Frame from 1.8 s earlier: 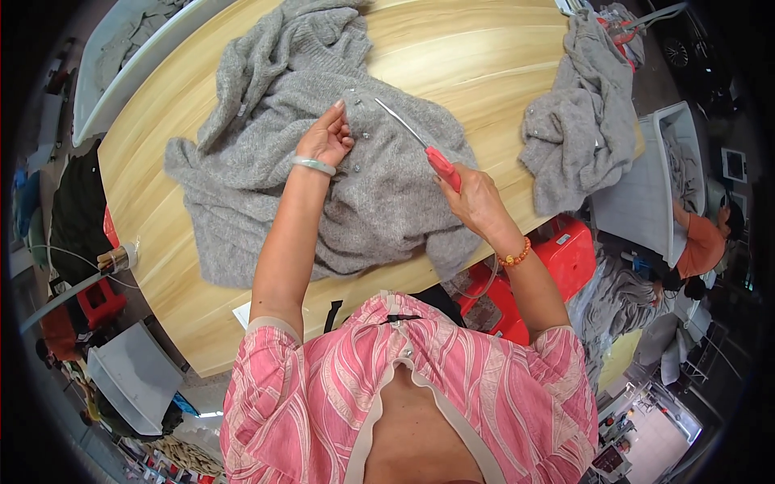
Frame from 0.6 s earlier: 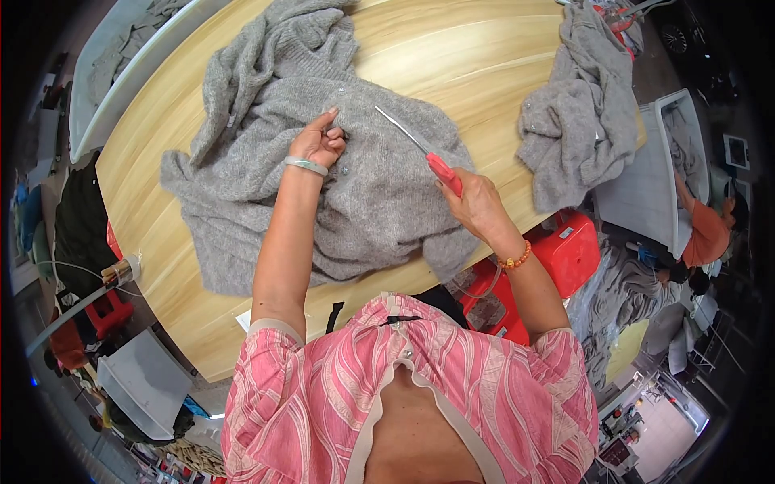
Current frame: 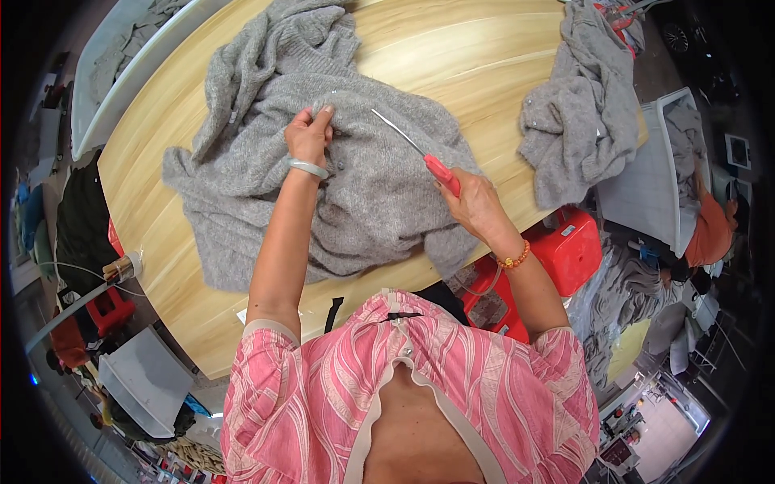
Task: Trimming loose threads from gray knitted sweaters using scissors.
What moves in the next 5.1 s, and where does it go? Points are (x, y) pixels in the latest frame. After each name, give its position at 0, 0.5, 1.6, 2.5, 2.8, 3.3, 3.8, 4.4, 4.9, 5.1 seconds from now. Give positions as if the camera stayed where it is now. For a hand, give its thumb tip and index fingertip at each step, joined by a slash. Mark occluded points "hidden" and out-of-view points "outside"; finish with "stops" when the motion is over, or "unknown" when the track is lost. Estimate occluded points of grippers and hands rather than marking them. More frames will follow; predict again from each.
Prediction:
red-handled air blow gun: (437, 168) (437, 168) (442, 181) (430, 254) (408, 238) (533, 154) (604, 105) (533, 8) (424, 7) (335, 79)
gray knitted sweater: (367, 167) (370, 167) (369, 173) (355, 155) (324, 144) (541, 156) (583, 74) (582, 94) stops
gray knitted sweater: hidden hidden hidden hidden (437, 37) (437, 37) (471, 31) (463, 22) (385, 36) (262, 140)
gray knitted sweater: hidden (451, 51) (451, 51) (451, 51) (451, 51) (451, 51) (451, 51) (552, 30) (464, 4) (356, 46)
left hand: (331, 108)/(327, 109) (339, 127)/(336, 132) (340, 152)/(333, 154) (209, 167)/(199, 169) (279, 247)/(267, 253) (510, 366)/(515, 368) (451, 62)/(427, 23) (421, 43)/(378, 21) unknown
right hand: (439, 184)/(452, 183) (437, 184)/(446, 180) (442, 196)/(452, 193) (441, 263)/(446, 256) (432, 246)/(431, 238) (590, 203)/(600, 171) (602, 120)/(603, 128) (532, 16)/(530, 19) (426, 33)/(411, 27) (349, 123)/(330, 92)

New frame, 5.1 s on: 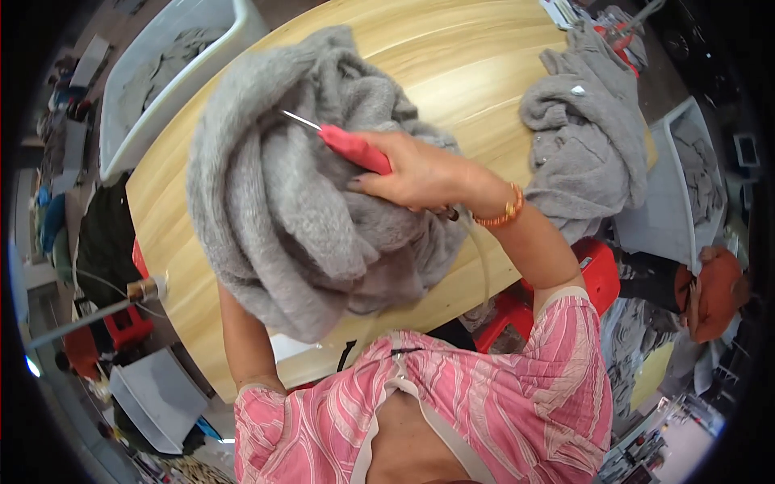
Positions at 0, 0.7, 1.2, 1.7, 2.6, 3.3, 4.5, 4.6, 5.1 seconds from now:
red-handled air blow gun: (349, 145) (390, 345) (415, 322) (433, 310) (440, 301) (453, 259) (480, 278) (479, 278) (491, 304)
gray knitted sweater: (285, 194) (297, 274) (327, 261) (350, 246) (358, 257) (379, 233) (348, 234) (328, 234) (342, 272)
left hand: (251, 190)/(258, 171) (316, 232)/(291, 211) (274, 280)/(275, 266) (328, 208)/(319, 200) (356, 231)/(334, 212) (369, 169)/(369, 169) (193, 166)/(197, 164) (175, 173)/(172, 170) (396, 287)/(425, 272)
right hand: (363, 188)/(345, 156) (383, 366)/(380, 334) (420, 331)/(421, 304) (438, 320)/(437, 299) (448, 313)/(448, 297) (461, 278)/(462, 266) (476, 293)/(481, 275) (478, 295)/(483, 278) (488, 316)/(494, 305)

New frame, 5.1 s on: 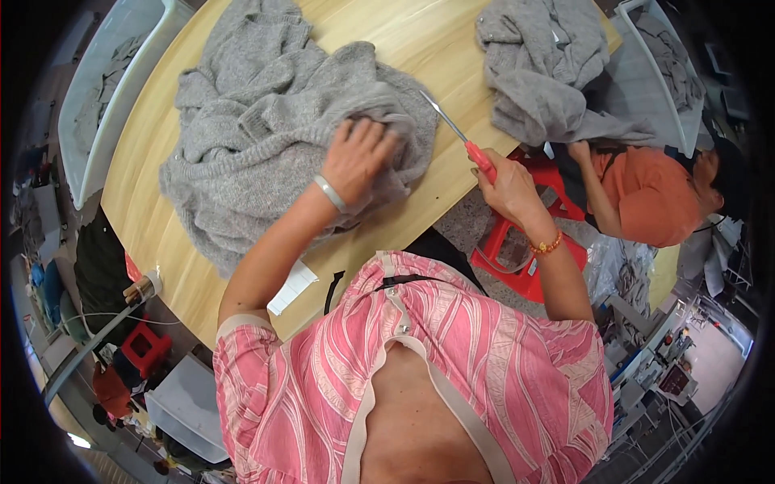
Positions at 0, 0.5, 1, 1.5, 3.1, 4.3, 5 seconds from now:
red-handled air blow gun: (478, 157) (420, 182) (409, 206) (339, 188) (503, 161) (418, 176) (302, 183)
gray knitted sweater: (303, 145) (305, 141) (303, 145) (293, 169) (310, 146) (208, 436) (181, 312)
left hand: (369, 159)/(395, 134) (311, 126)/(316, 123) (309, 152)/(314, 149) (325, 201)/(325, 166) (168, 216)/(167, 201) outside (91, 330)/(86, 331)
right hand: (479, 171)/(482, 159) (434, 194)/(431, 178) (431, 203)/(430, 194) (351, 211)/(329, 176) (459, 174)/(455, 130) (408, 207)/(395, 176) (296, 202)/(300, 186)

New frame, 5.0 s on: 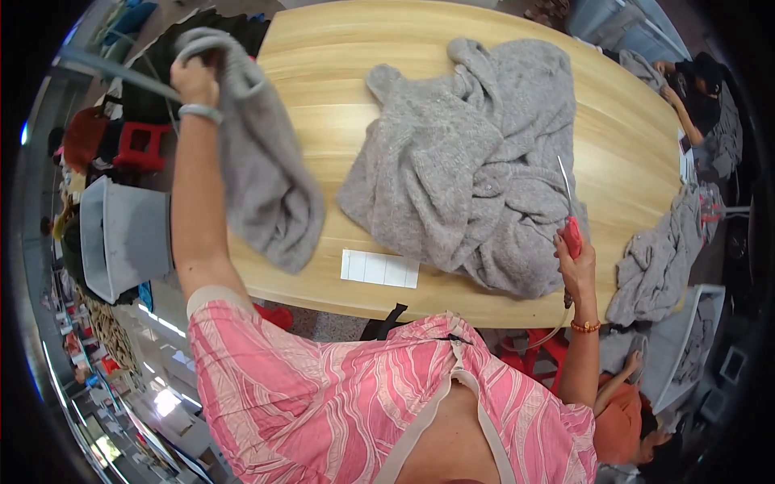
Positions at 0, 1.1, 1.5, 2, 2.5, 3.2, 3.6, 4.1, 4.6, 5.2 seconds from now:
red-handled air blow gun: (572, 234) (598, 232) (579, 256) (533, 258) (490, 223) (454, 209) (466, 226) (543, 235) (561, 221) (533, 228)
gray knitted sweater: (260, 163) (316, 123) stops
gray knitted sweater: (436, 169) (444, 189) (422, 192) (402, 197) (409, 182) (409, 182) (409, 182) (439, 197) (408, 167) (448, 179)
gray knitted sweater: (533, 121) (548, 180) (544, 170) stops
left hand: (198, 52)/(185, 46) (450, 221)/(440, 210) (406, 220)/(393, 199) (461, 218)/(465, 197) (459, 218)/(463, 198) (423, 181)/(416, 157) (418, 179)/(409, 154) (455, 196)/(458, 179) (225, 251)/(233, 216) (481, 222)/(489, 191)
right hand: (557, 238)/(560, 230) (598, 240)/(602, 226) (579, 265)/(581, 247) (535, 269)/(538, 257) (492, 237)/(500, 231) (462, 221)/(471, 217) (472, 240)/(477, 230) (534, 241)/(539, 227) (552, 229)/(555, 215) (531, 239)/(534, 227)

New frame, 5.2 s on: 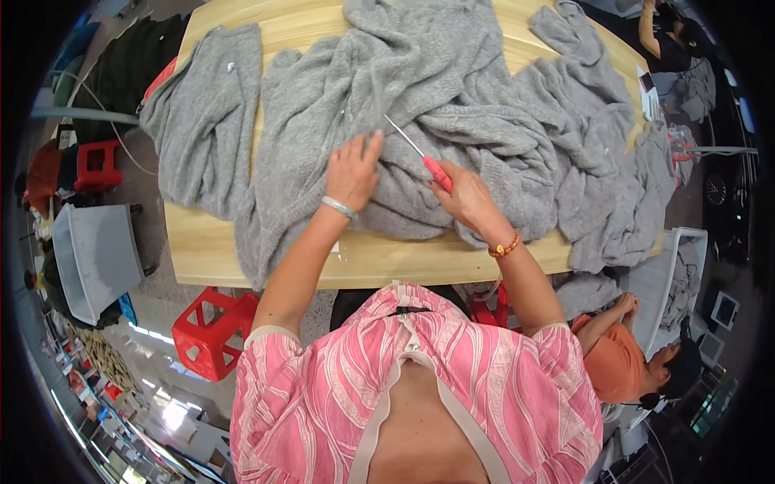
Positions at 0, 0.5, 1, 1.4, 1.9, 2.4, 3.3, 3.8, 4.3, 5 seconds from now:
red-handled air blow gun: (436, 171) (423, 212) (428, 199) (441, 154) (446, 175) (460, 187) (474, 195) (481, 203) (461, 200) (458, 167)
gray knitted sweater: (315, 133) (324, 129) (322, 124) (326, 109) (326, 116) (323, 135) (339, 124) (322, 122) (174, 159) (170, 147)
left hand: (376, 173)/(374, 137) (348, 155)/(350, 146) (344, 150)/(344, 143) (371, 77)/(366, 70) (375, 110)/(374, 99) (306, 198)/(283, 176) (268, 201)/(281, 176) (290, 176)/(298, 168) (59, 285)/(45, 273) (132, 67)/(127, 58)
right hand: (433, 185)/(439, 170) (426, 225)/(433, 219) (435, 213)/(434, 198) (441, 165)/(444, 149) (447, 193)/(452, 181) (457, 196)/(460, 180) (472, 207)/(472, 191) (476, 214)/(479, 198) (461, 211)/(463, 191) (453, 175)/(460, 162)

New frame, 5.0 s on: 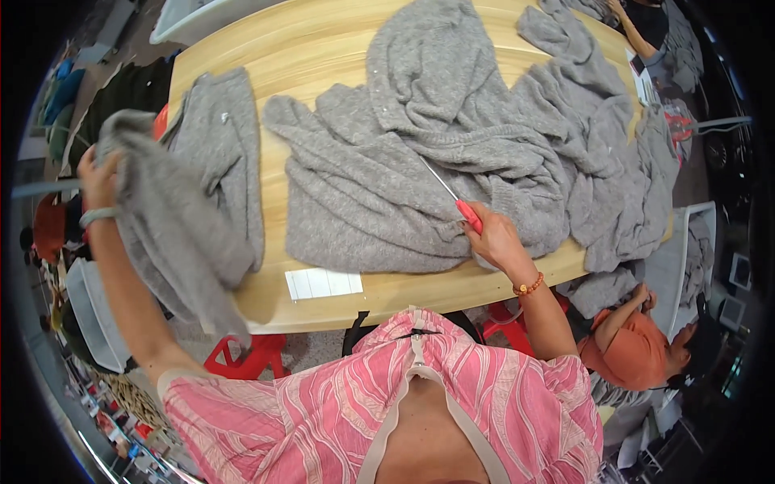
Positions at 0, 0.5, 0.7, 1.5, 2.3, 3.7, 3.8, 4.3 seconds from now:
red-handled air blow gun: (467, 214) (442, 159) (425, 144) (404, 106) (397, 90) (419, 111) (422, 115) (401, 114)
gray knitted sweater: (170, 218) (201, 167) stops
left hand: (112, 151)/(105, 140) (402, 140)/(404, 119) (404, 141)/(405, 122) (401, 139)/(403, 123) (390, 98)/(387, 80) (382, 107)/(381, 89) (377, 114)/(376, 95) (376, 119)/(375, 104)
right hand: (464, 224)/(468, 208) (441, 171)/(448, 163) (426, 154)/(438, 152) (404, 119)/(416, 121) (397, 100)/(409, 101) (415, 119)/(426, 117) (418, 124)/(428, 120) (401, 122)/(414, 121)

